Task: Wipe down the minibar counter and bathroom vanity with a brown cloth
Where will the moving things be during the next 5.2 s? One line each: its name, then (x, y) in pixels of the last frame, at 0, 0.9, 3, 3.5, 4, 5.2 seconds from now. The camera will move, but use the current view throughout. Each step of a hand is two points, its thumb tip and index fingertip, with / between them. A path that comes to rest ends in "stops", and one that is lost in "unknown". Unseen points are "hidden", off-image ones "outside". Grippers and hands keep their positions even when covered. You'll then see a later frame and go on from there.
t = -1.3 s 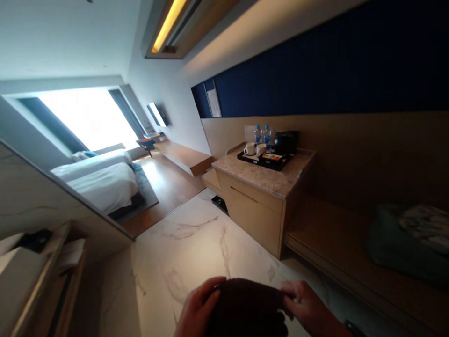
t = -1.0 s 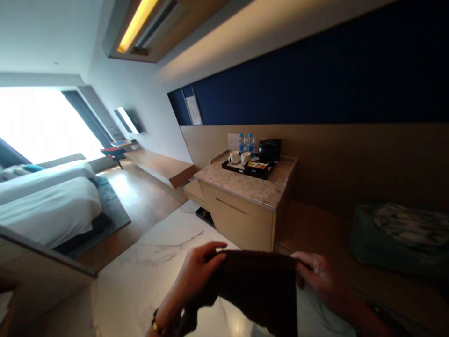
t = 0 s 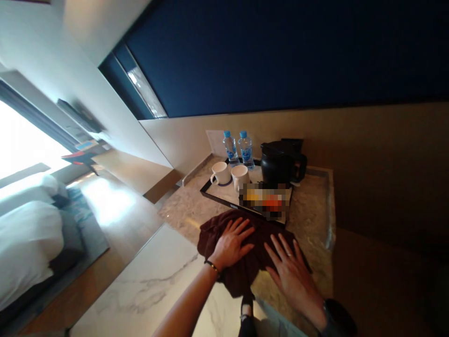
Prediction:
brown cloth: (249, 251) (210, 224) (205, 209) (294, 245) (307, 188) (286, 290)
left hand: (254, 248)/(256, 230) (239, 215)/(240, 205) (200, 220)/(202, 207) (314, 221)/(311, 211) (326, 178)/(322, 175) (329, 319)/(323, 291)
right hand: (273, 266)/(266, 244) (275, 237)/(271, 221) (279, 215)/(283, 205) (394, 278)/(373, 261) unknown

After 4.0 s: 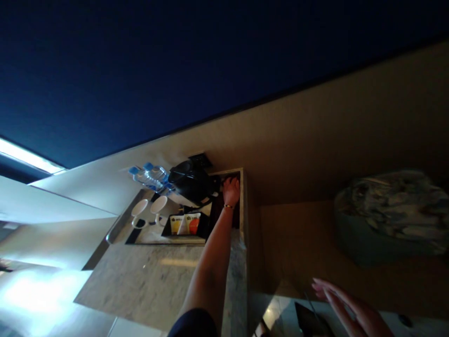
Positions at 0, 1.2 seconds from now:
brown cloth: (226, 198) (207, 327)
left hand: (236, 184)/(236, 180) outside/(235, 307)

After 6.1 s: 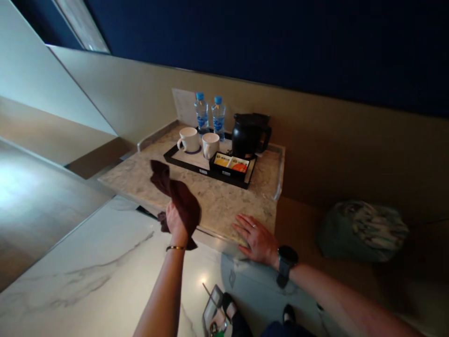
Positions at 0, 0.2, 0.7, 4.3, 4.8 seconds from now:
brown cloth: hidden (223, 216) (288, 240) (171, 302) (233, 217)
right hand: (240, 246)/(232, 224) (241, 247)/(237, 227) (310, 277)/(298, 260) unknown

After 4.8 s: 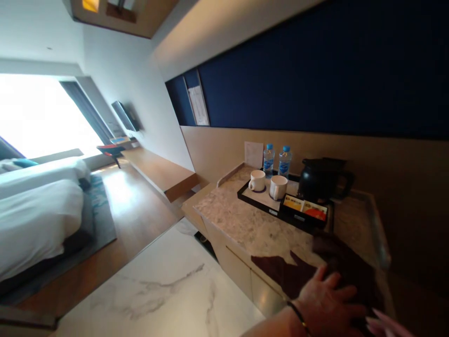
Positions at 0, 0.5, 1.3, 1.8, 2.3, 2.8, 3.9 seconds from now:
brown cloth: (326, 276) (220, 199) (210, 195) (223, 184) (220, 194) (230, 198) (229, 188)
left hand: outside/(367, 306) (224, 202)/(224, 198) (221, 189)/(224, 188) (228, 184)/(231, 180) (221, 201)/(228, 195) (238, 207)/(240, 200) (236, 184)/(236, 180)

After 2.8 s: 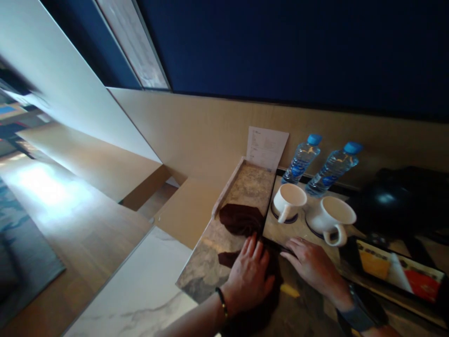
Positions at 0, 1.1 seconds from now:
brown cloth: (249, 253) (238, 222)
left hand: (277, 285)/(271, 256) (251, 215)/(247, 204)

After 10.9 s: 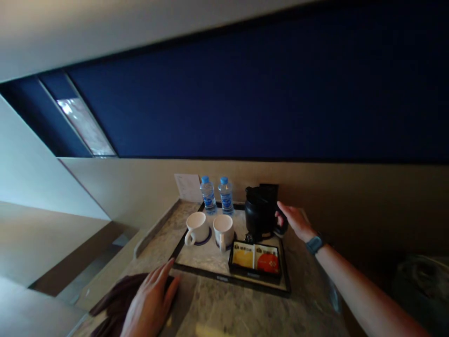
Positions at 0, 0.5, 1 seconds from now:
black electric kettle: (262, 212) (310, 224) outside
left hand: (181, 276)/(177, 260) (321, 255)/(324, 226) outside

